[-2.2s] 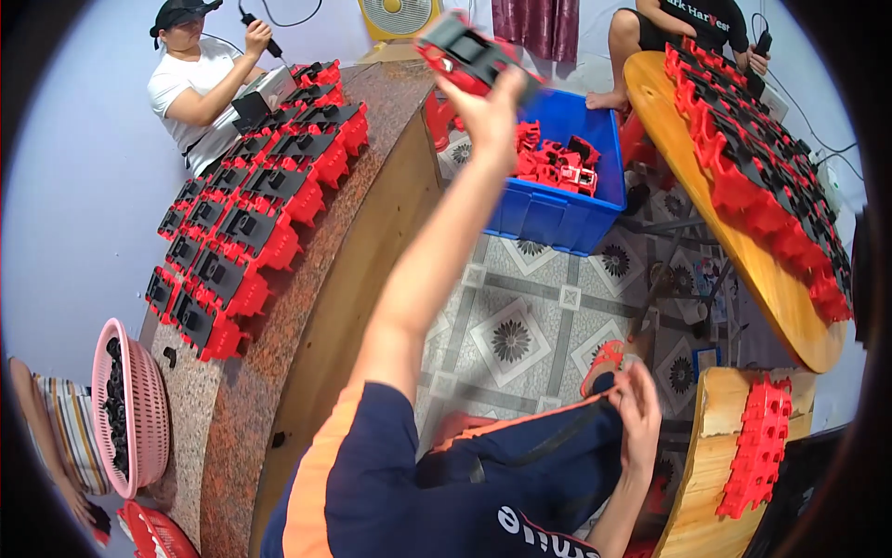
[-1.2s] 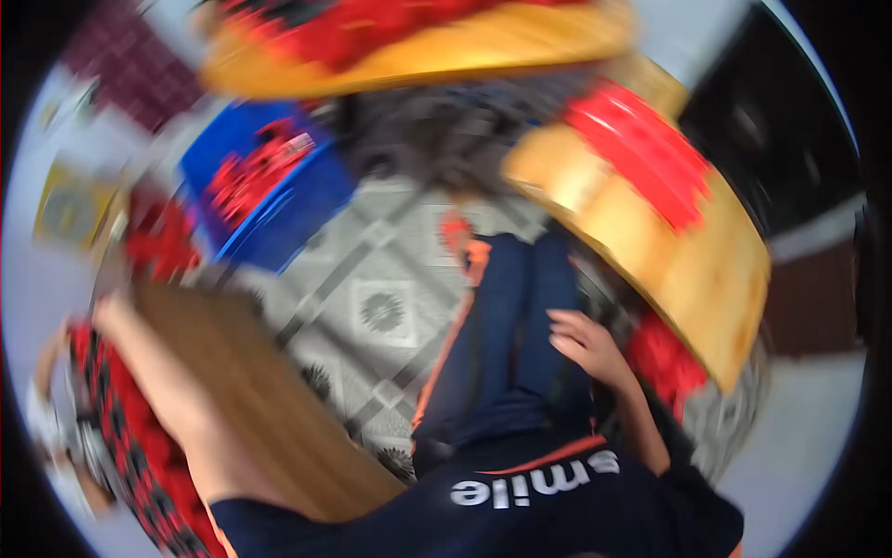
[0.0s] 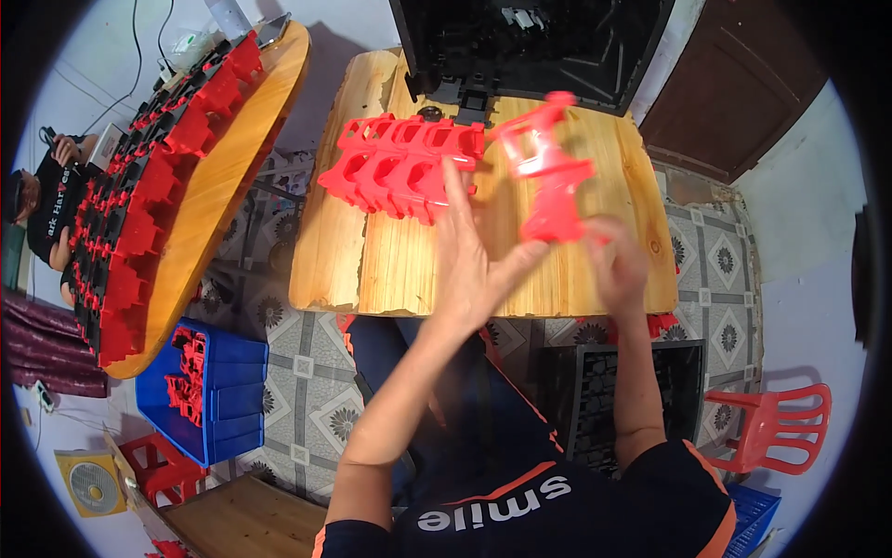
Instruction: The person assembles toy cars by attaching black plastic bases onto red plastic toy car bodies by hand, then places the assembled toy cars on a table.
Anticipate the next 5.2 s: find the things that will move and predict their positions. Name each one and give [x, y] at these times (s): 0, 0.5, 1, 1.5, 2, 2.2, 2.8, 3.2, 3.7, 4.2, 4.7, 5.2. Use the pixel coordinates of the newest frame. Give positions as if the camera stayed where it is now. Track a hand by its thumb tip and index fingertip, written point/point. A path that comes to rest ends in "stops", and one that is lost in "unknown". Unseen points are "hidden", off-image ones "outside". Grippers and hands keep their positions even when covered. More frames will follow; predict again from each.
red toy car body: [546, 167] [406, 311] [415, 312] [398, 340] [376, 348] [424, 362] [242, 412] [77, 390] [90, 314] hidden hidden hidden
black plastic car base: [474, 106] [481, 100] [543, 177] [412, 343] [380, 353] [418, 375] [235, 432] [69, 380] [80, 303] hidden hidden hidden
black plastic car base: hidden hidden [602, 202] [602, 202] [602, 202] [602, 202] [602, 202] [602, 202] [602, 202] [602, 202] [557, 158] [525, 223]
left hand: [512, 229]/[455, 169] [364, 343]/[426, 289] [386, 314]/[367, 282] [393, 336]/[355, 297] [382, 339]/[338, 294] [400, 330]/[377, 291] [262, 415]/[230, 391] [70, 372]/[70, 357] [70, 318]/[79, 314] [121, 389]/[102, 373] [403, 216]/[379, 182] [413, 175]/[410, 149]
right hand: [571, 243]/[570, 229] [486, 85]/[476, 69] [555, 163]/[552, 148] [449, 344]/[466, 324] [419, 344]/[432, 307] [402, 317]/[406, 280] [315, 445]/[292, 342] [440, 335]/[426, 304] [479, 322]/[474, 298] [638, 195]/[668, 169] [564, 155]/[598, 123] [482, 209]/[476, 178]

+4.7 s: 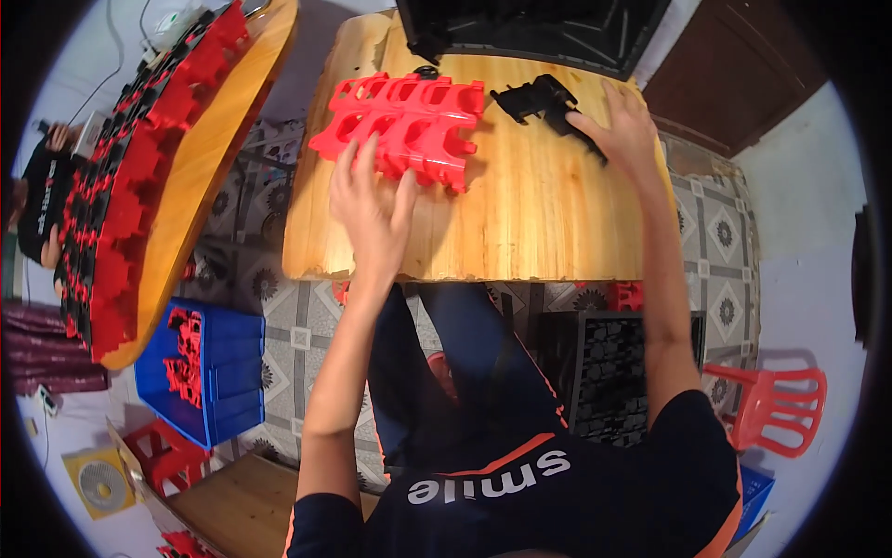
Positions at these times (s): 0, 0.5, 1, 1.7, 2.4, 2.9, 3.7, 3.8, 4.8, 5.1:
red toy car body: [453, 133] [453, 133] [463, 126] [428, 221] [414, 265] [396, 294] [339, 278] [322, 264] [99, 348] [88, 353]
black plastic car base: [569, 114] [537, 179] [537, 179] [558, 241] [493, 236] [412, 289] [327, 292] [309, 276] [82, 335] [71, 350]
left hand: [403, 175]/[377, 141] [411, 134]/[409, 108] unknown
right hand: [570, 116]/[604, 85] [485, 168]/[479, 136] [470, 149]/[470, 131] [562, 193]/[563, 172] [517, 250]/[528, 233] [441, 298]/[468, 286] [414, 306]/[402, 233] [398, 308]/[389, 242] [441, 303]/[435, 276] [478, 177]/[499, 144]

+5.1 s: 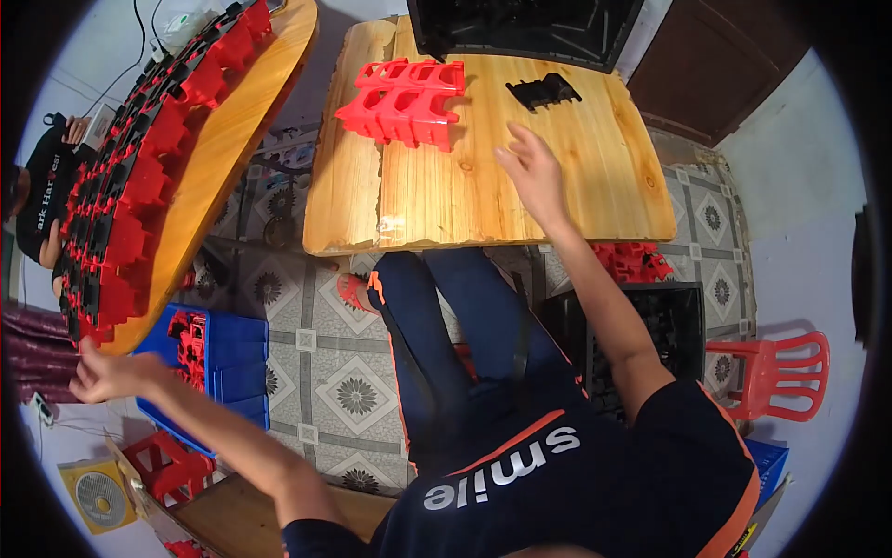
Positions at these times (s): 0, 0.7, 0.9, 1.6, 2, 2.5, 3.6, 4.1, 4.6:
red toy car body: [433, 105] [495, 124] [480, 164] [429, 259] [443, 244] [441, 253] [144, 444] [153, 521] hidden
black plastic car base: [542, 92] [542, 92] [542, 92] [542, 92] [546, 164] [465, 234] [138, 438] [147, 526] hidden
left hand: [90, 320]/[83, 353] [484, 122]/[437, 76] [490, 169]/[441, 131] [389, 254]/[387, 227] [412, 244]/[393, 217] [430, 250]/[390, 219] [140, 469]/[157, 473] [149, 526]/[170, 539] [135, 407]/[134, 406]
right hand: [492, 153]/[508, 126] [531, 176]/[522, 158] [556, 119]/[548, 103] [572, 173]/[592, 160] [553, 186]/[548, 169] [494, 283]/[471, 264] [337, 346]/[312, 318] [455, 316]/[442, 305] [448, 167]/[459, 142]

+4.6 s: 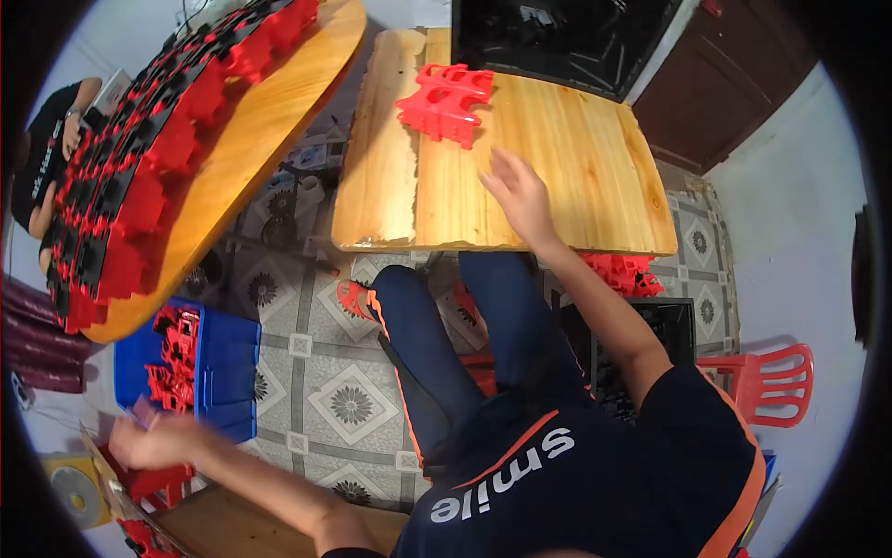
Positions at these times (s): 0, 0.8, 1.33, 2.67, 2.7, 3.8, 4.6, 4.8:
red toy car body: [459, 106] [504, 141] [493, 150] [474, 185] [473, 187] [478, 229] [510, 244] [431, 222]
black plastic car base: hidden hidden hidden [534, 165] [536, 165] [508, 214] [513, 246] [433, 222]
bunch of black plastic car bases: hidden hidden [549, 36] [594, 144] stops
left hand: [127, 399]/[124, 397] [513, 148]/[464, 114] [502, 159]/[443, 139] [502, 200]/[438, 153] [501, 200]/[433, 154] [483, 226]/[446, 199] [495, 236]/[434, 210] [429, 221]/[377, 207]
right hand: [487, 178]/[497, 156] [555, 93]/[547, 89] [552, 24]/[563, 8] [564, 169]/[565, 149] [568, 165]/[568, 147] [525, 245]/[529, 215] [496, 207]/[484, 174] [505, 234]/[470, 171]

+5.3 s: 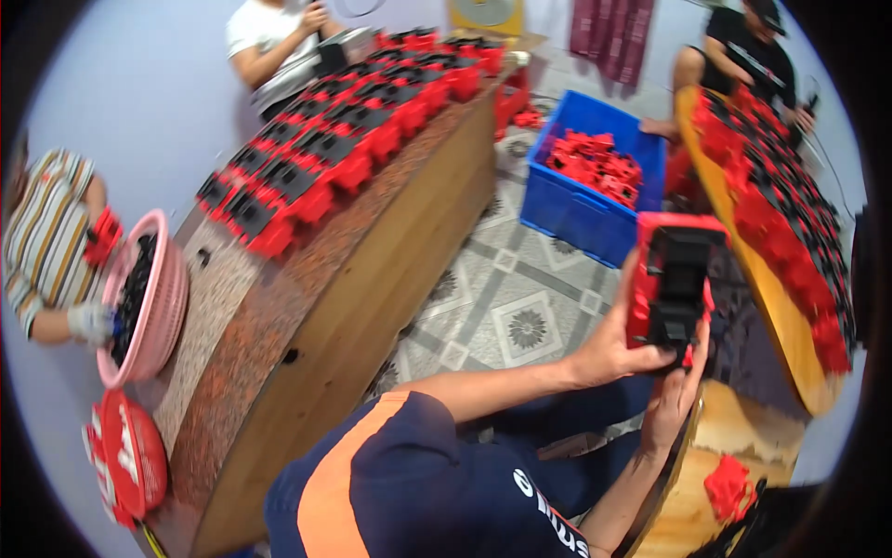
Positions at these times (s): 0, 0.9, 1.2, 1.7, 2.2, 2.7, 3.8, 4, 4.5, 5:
red toy car body: [729, 490] [729, 490] [729, 490] [699, 487] [687, 437] [653, 436] [661, 451] stops
black plastic car base: outside outside outside outside outside [700, 505] [687, 473] [685, 470] [680, 469] [677, 472]
left hand: [668, 357]/[634, 244] [250, 226]/[197, 241] [673, 385]/[695, 357] [702, 485]/[754, 447] [696, 448]/[705, 427] [677, 423]/[682, 418] [690, 448]/[699, 434] [686, 451]/[700, 432] [680, 456]/[703, 412] [688, 452]/[705, 417]
right hand: [683, 379]/[698, 325] [625, 400]/[626, 387] [652, 471]/[663, 466] [706, 510]/[713, 506] outside [690, 489]/[693, 492] [664, 491]/[685, 493] [661, 488]/[683, 489] stops

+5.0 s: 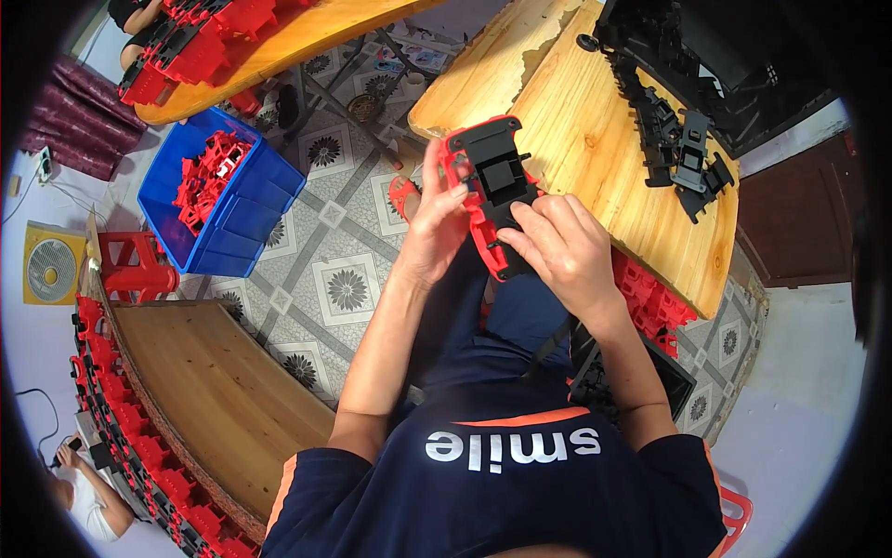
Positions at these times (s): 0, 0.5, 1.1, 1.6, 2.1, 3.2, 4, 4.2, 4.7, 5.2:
red toy car body: [484, 202] [499, 183] [446, 124] [351, 184] [78, 445] [116, 448] hidden hidden hidden hidden
black plastic car base: [502, 193] [504, 183] [447, 123] [339, 193] [69, 442] hidden hidden hidden hidden hidden
left hand: [468, 187]/[442, 137] [477, 128]/[472, 114] [468, 119]/[390, 72] [405, 242]/[276, 185] [74, 438]/[74, 435] [109, 468]/[101, 465] [657, 243]/[671, 213] [659, 243]/[671, 219] [649, 238]/[663, 215] [636, 246]/[649, 218]
right hand: [509, 236]/[520, 209] [496, 120]/[495, 103] [483, 169]/[481, 99] [379, 145]/[345, 96] [312, 234]/[295, 207] [394, 236]/[379, 219] [741, 304]/[748, 311] [697, 358]/[700, 357] [674, 309]/[690, 311] [681, 222]/[712, 218]

